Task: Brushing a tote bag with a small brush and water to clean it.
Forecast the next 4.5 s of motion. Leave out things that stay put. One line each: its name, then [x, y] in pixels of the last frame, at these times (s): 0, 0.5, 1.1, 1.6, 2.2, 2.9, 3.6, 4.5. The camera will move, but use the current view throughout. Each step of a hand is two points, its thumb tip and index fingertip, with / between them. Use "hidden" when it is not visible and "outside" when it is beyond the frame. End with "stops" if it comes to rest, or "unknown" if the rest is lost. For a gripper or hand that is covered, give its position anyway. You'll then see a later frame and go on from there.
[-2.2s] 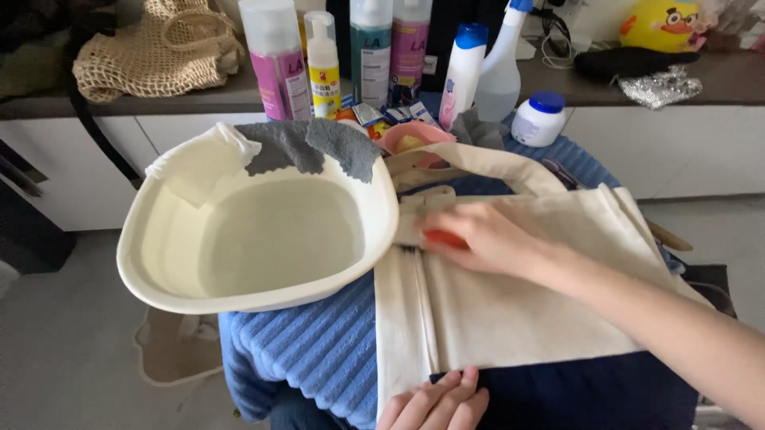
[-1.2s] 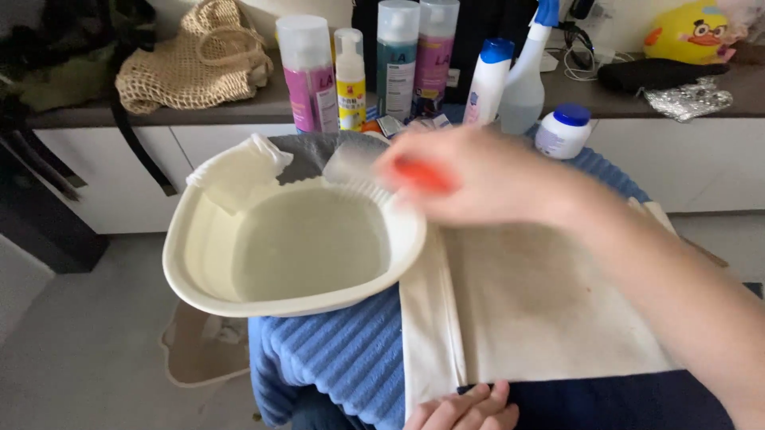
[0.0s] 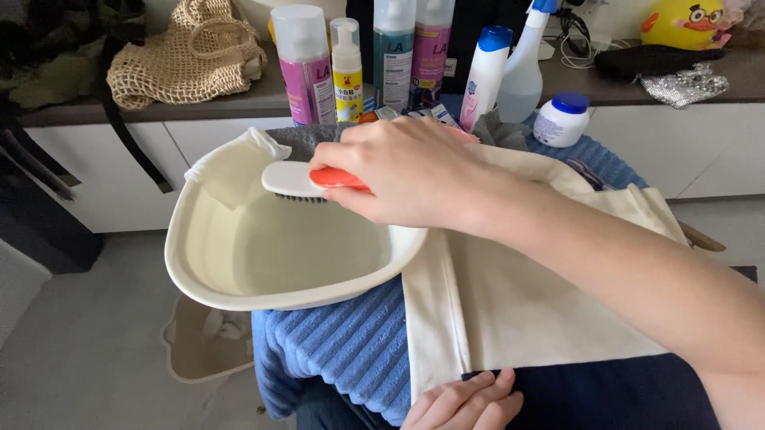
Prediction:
white brush with orange handle: [313, 179] [333, 191] [347, 193] [466, 289] [454, 265] [455, 193] [466, 264] [451, 220]
cream and navy tote bag: [556, 325] [560, 329] [560, 325] [570, 340] [569, 324] [568, 319] [558, 319] [568, 325]
left hand: [494, 385]/[518, 398] [501, 396]/[518, 401] [508, 404]/[449, 333] [506, 410]/[464, 343] [450, 360]/[470, 348] [506, 405]/[470, 340] [453, 349]/[470, 342] [507, 414]/[470, 343]
right hand: [332, 188]/[326, 173] [348, 199]/[349, 197] [358, 194]/[352, 199] [479, 304]/[459, 287] [455, 274]/[494, 282] [456, 204]/[457, 199] [477, 272]/[473, 264] [450, 229]/[467, 238]

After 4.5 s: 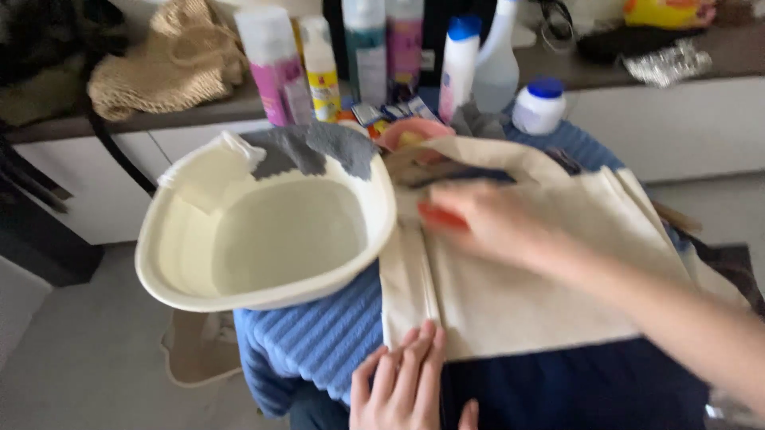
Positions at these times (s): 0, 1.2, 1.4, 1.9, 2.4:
white brush with orange handle: [424, 211] [432, 220] [443, 263] [435, 199] [427, 213]
cream and navy tote bag: [532, 308] [547, 305] [551, 317] [547, 308] [538, 304]
left hand: [474, 398]/[440, 330] [480, 398]/[456, 346] stops
right hand: [423, 220]/[441, 229] [434, 232]/[453, 229] [445, 277]/[468, 284] [435, 210]/[446, 205] [433, 224]/[436, 216]

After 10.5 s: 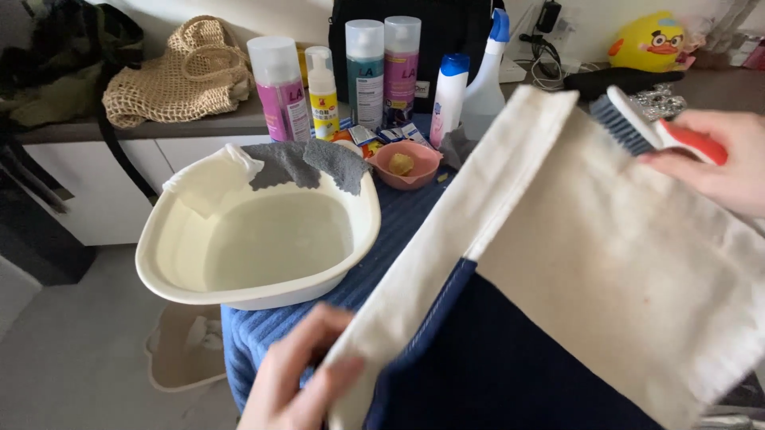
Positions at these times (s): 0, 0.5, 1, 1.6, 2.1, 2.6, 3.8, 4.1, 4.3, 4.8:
white brush with orange handle: [657, 133] [600, 189] [573, 198] [310, 211] [281, 183] [311, 215] [484, 212] [487, 233] [493, 229] [611, 148]
cream and navy tote bag: [556, 299] [554, 316] [544, 315] [491, 291] [494, 293] [497, 296] [509, 298] [529, 320] [521, 323] [513, 273]
left hand: [362, 352]/[367, 351] [434, 387]/[399, 293] [425, 370]/[423, 376] [405, 340]/[410, 369] unknown
right hand: [639, 162]/[650, 152] [597, 204]/[615, 217] [572, 217]/[590, 196] [316, 210]/[327, 206] [295, 194]/[302, 179] [296, 203]/[315, 196] [485, 229]/[475, 243] [460, 274]/[488, 280] [461, 272]/[486, 268] [545, 214]/[567, 205]

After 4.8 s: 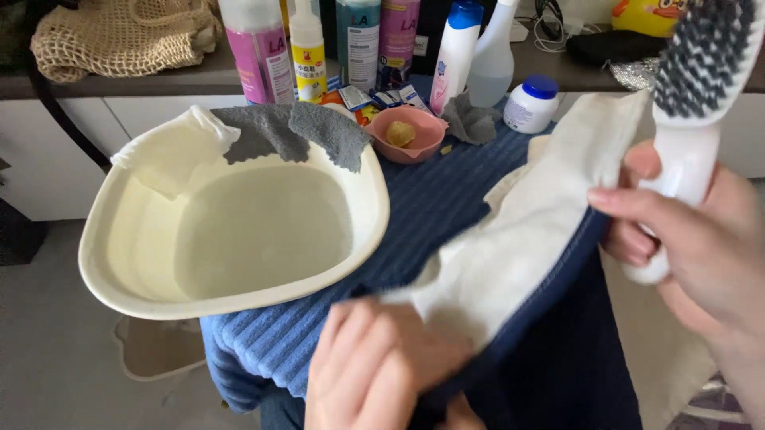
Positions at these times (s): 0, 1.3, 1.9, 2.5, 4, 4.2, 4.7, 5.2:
white brush with orange handle: [688, 125] [484, 308] [515, 231] [489, 279] [472, 287] [525, 297] [499, 237] [500, 245]
cream and navy tote bag: [568, 287] [574, 264] [564, 310] [562, 335] [561, 342] [562, 335] [568, 317] [581, 307]
left hand: [451, 394]/[454, 349] [483, 362]/[450, 379] [464, 364]/[447, 395] [472, 367]/[452, 390] [466, 379]/[449, 380] [469, 377]/[454, 381] [471, 368]/[449, 381] [450, 348]/[433, 359]
right hand: [590, 205]/[619, 195] [514, 326]/[480, 296] [519, 258]/[503, 240] [503, 305]/[491, 296] [497, 311]/[481, 301] [537, 312]/[522, 306] [510, 260]/[501, 243] [518, 263]/[499, 258]

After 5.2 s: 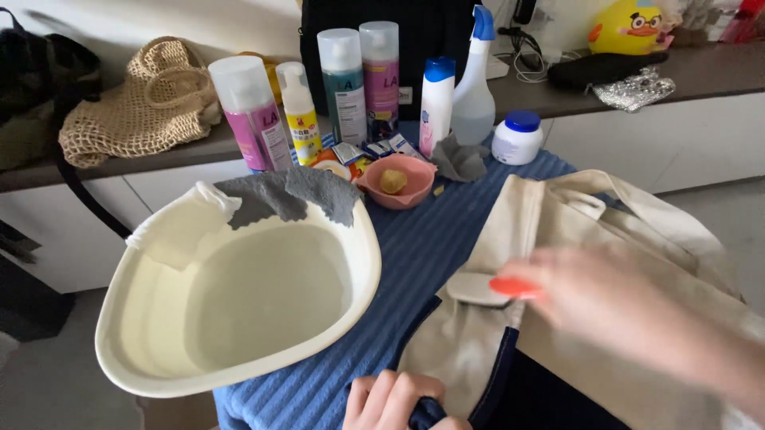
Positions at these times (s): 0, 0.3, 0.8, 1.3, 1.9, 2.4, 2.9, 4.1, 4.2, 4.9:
white brush with orange handle: [496, 288] [505, 331] [496, 319] [493, 337] [482, 378] [464, 359] [476, 388] [513, 272] [477, 348] [496, 297]
cream and navy tote bag: [574, 352] [575, 363] [579, 366] [576, 348] [579, 330] [577, 313] [576, 317] [574, 364] [579, 351] [574, 371]
left hand: [448, 406]/[435, 417] [445, 404]/[432, 413] [413, 394]/[432, 412] [449, 392]/[434, 408] [441, 399]/[432, 415] [403, 363]/[415, 366] [443, 386]/[431, 411] outside [447, 414]/outside outside
right hand: [515, 304]/[497, 300] [536, 328]/[503, 327] [516, 336]/[480, 318] [510, 350]/[476, 340] [510, 399]/[467, 387] [509, 385]/[512, 380] [501, 389]/[465, 384] [530, 298]/[511, 291] [515, 389]/[529, 392] [504, 312]/[512, 334]

